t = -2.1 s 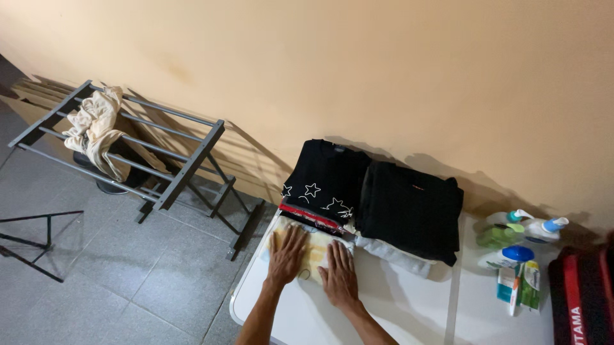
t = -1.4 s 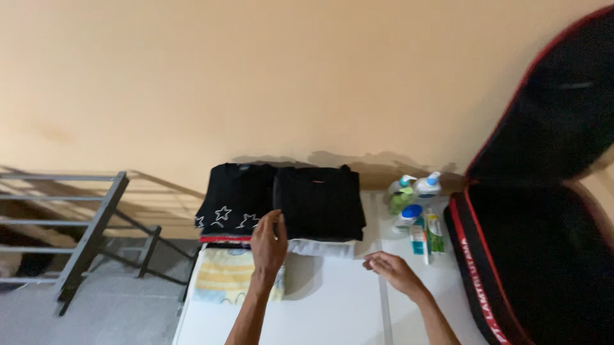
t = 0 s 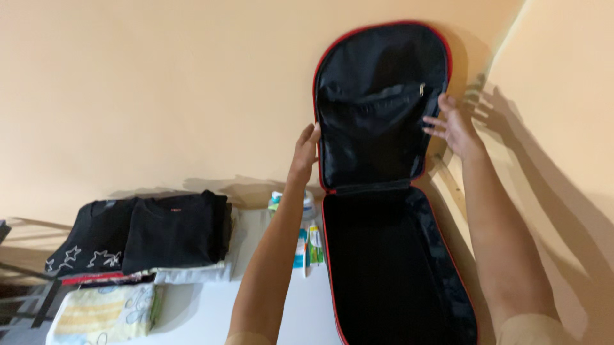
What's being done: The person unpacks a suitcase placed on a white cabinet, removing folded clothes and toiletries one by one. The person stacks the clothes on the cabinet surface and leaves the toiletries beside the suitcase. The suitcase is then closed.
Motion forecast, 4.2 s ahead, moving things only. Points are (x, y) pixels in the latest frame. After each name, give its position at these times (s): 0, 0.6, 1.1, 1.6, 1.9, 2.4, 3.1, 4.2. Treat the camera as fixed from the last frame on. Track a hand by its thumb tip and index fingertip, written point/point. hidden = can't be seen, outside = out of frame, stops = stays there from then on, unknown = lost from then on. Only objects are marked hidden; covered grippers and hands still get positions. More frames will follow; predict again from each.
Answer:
black suitcase with red trim: (382, 187) (396, 207) (405, 258) (402, 266) (399, 269) (397, 274) (390, 285) (303, 314)
left hand: (317, 127)/(312, 125) (313, 161)/(323, 155) (337, 230)/(333, 215) (337, 245)/(334, 234) (338, 264)/(337, 249) (339, 283)/(331, 272) (338, 299)/(331, 288) (195, 311)/(199, 302)
right hand: (441, 96)/(447, 97) (492, 132)/(473, 135) (429, 318)/(428, 298) (428, 310)/(431, 311) (438, 282)/(438, 284) (482, 289)/(474, 283) (457, 290)/(460, 281) (307, 289)/(316, 274)

